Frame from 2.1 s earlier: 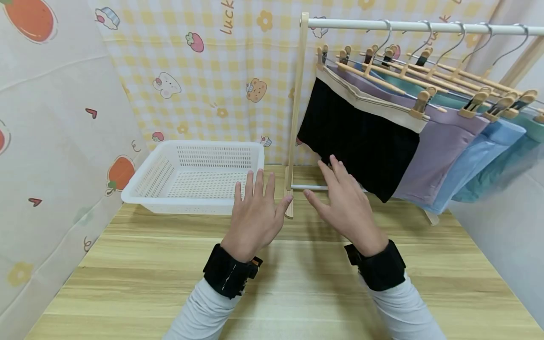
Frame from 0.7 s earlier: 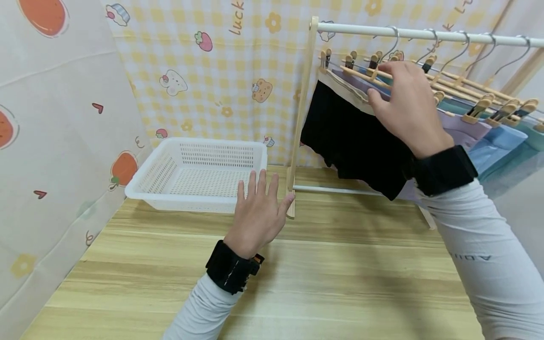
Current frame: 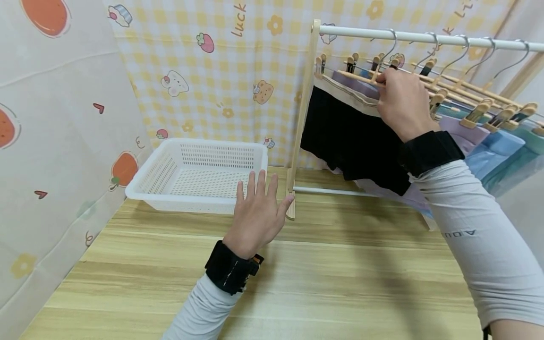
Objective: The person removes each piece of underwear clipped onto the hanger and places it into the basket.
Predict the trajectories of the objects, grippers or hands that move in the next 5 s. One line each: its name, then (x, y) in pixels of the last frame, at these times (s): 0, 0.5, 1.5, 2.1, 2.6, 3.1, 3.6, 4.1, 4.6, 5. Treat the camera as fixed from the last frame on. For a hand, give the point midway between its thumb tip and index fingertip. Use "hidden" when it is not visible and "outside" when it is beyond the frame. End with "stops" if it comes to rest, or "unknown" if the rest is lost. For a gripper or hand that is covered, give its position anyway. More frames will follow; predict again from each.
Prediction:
black underwear with beige waistband: (357, 140) (356, 131) (356, 181) (331, 209) (323, 218) (321, 219) (313, 216) (305, 218) (317, 242) (321, 257)
wooden clip hanger: (377, 81) (382, 67) (378, 128) (346, 172) (332, 186) (332, 185) (335, 181) (332, 181) (329, 182) (327, 181)
right hand: (379, 80) (385, 67) (383, 131) (350, 176) (334, 189) (334, 188) (335, 185) (332, 186) stops

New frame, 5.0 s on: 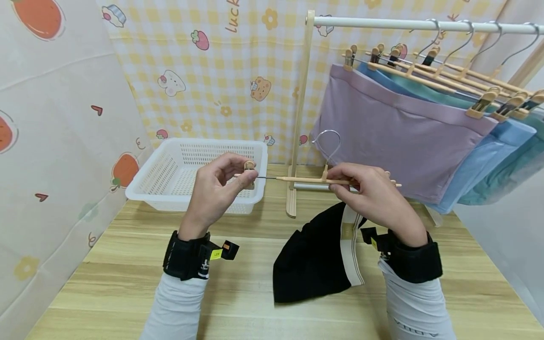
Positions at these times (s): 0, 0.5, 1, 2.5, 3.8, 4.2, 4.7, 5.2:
wooden clip hanger: (324, 179) (321, 181) (312, 187) (304, 189) (290, 181) stops
left hand: (251, 172) (256, 164) (276, 176) (298, 191) (285, 183) stops
right hand: (325, 185) (323, 186) (315, 189) (308, 192) (348, 178) stops

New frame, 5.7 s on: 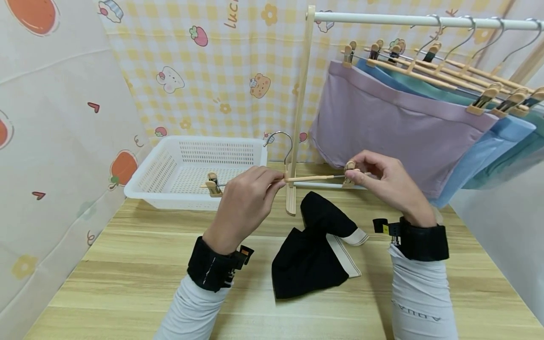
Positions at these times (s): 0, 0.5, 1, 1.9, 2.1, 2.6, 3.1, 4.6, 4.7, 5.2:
black underwear with beige waistband: (314, 247) (314, 247) (314, 247) (314, 247) (314, 247) (314, 247) (314, 247) (324, 260) (324, 260) (319, 252)
wooden clip hanger: (286, 178) (293, 183) (297, 187) (303, 186) (310, 182) (325, 172) stops
left hand: (281, 181) (288, 187) (291, 189) (296, 189) (298, 187) (319, 210) (326, 226) (320, 257) (319, 257) (321, 235)
right hand: (344, 172) (331, 173) (307, 189) (305, 190) (311, 186) (325, 177) (325, 177) (322, 179) (323, 179) (327, 177)

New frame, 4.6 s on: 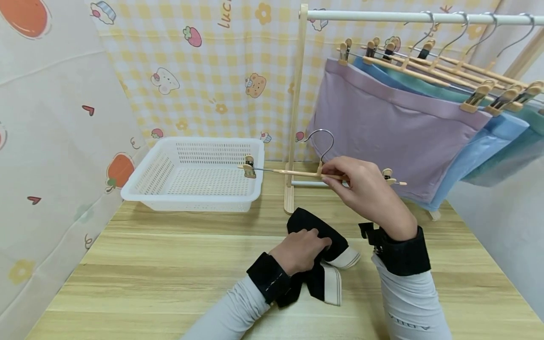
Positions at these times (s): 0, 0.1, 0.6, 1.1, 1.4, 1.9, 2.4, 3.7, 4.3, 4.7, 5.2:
black underwear with beige waistband: (321, 259) (321, 259) (316, 251) (299, 202) (276, 187) (232, 170) (210, 162) (192, 182) stops
wooden clip hanger: (320, 174) (320, 174) (323, 172) (326, 170) (327, 170) (327, 171) (327, 171) (334, 167) (347, 158) (354, 152) (371, 144)
left hand: (318, 255) (317, 256) (318, 233) (291, 193) (262, 174) (208, 157) (184, 153) (234, 155) (247, 165) stops
right hand: (318, 178) (319, 178) (323, 176) (326, 175) (326, 176) (327, 175) (327, 176) (335, 173) (347, 162) (354, 155) (372, 145)

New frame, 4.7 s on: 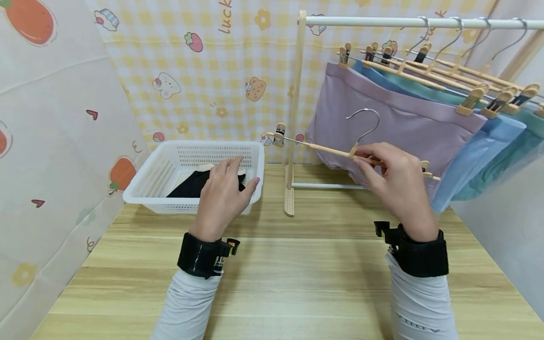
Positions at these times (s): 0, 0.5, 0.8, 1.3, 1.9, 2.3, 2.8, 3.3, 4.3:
wooden clip hanger: (353, 154) (369, 145) (380, 132) (384, 106) (370, 68) (358, 61) (338, 64) (324, 67) (320, 71)
right hand: (352, 156) (370, 146) (381, 133) (384, 105) (370, 65) (358, 55) (338, 60) (323, 64) (326, 56)

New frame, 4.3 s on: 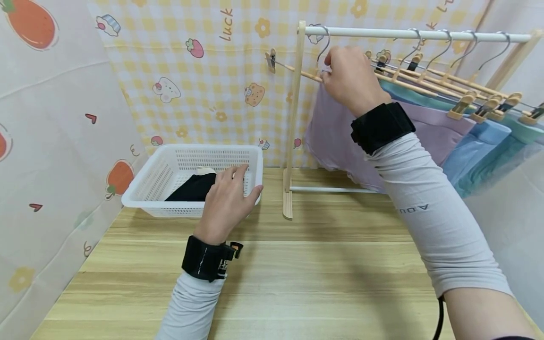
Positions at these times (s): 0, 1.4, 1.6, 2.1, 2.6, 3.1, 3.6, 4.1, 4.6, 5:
lilac underwear: (344, 142) (344, 142) (382, 140) (380, 140) (383, 137) (377, 154) (374, 182) (361, 197) (346, 212) (322, 217)
wooden clip hanger: (396, 77) (396, 77) (396, 79) (397, 78) (406, 74) (392, 97) (382, 133) (370, 164) (349, 180) (329, 183)
right hand: (324, 63) (403, 81) (406, 83) (405, 79) (411, 74) (398, 100) (387, 138) (373, 170) (351, 186) (332, 192)

